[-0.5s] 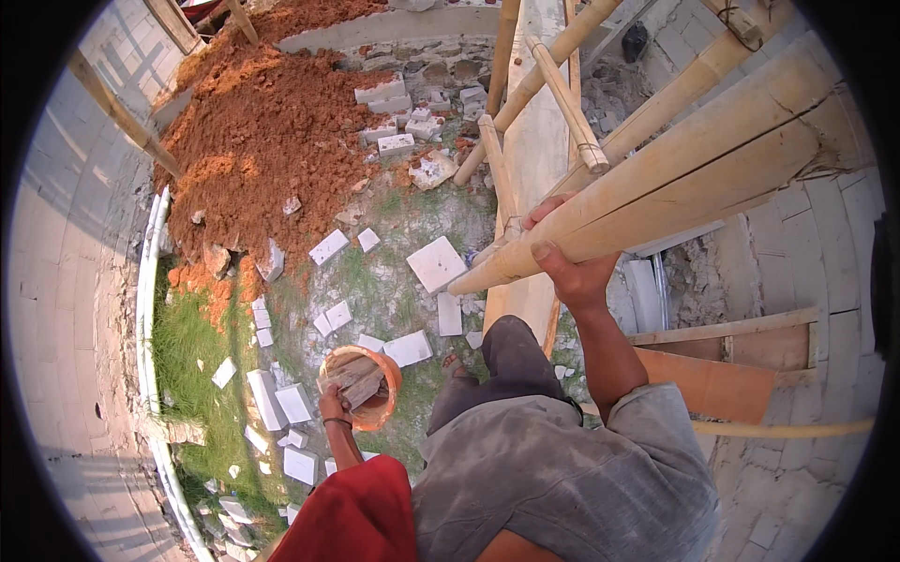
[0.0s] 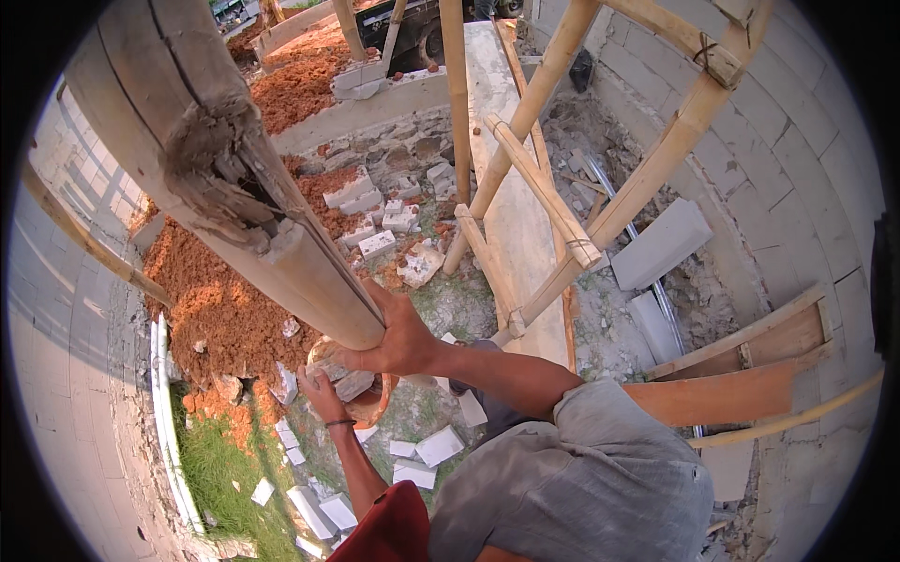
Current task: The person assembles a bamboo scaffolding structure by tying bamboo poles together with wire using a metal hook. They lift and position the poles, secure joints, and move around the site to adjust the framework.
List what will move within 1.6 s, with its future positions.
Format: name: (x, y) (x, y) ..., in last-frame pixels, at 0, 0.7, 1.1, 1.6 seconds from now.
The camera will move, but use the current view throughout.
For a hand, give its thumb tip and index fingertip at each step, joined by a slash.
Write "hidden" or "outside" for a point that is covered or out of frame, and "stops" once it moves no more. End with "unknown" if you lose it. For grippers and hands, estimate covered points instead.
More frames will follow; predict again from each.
long bamboo pole: (246, 211) (340, 47) (451, 23) (488, 20)
orange bucket with wood pieces: (352, 384) (375, 220) (382, 221) (404, 175)
left hand: (315, 370)/(321, 365) (355, 251)/(343, 229) (366, 229)/(351, 211) (382, 181)/(372, 167)
right hand: (341, 357)/(340, 296) (387, 114)/(398, 88) unknown

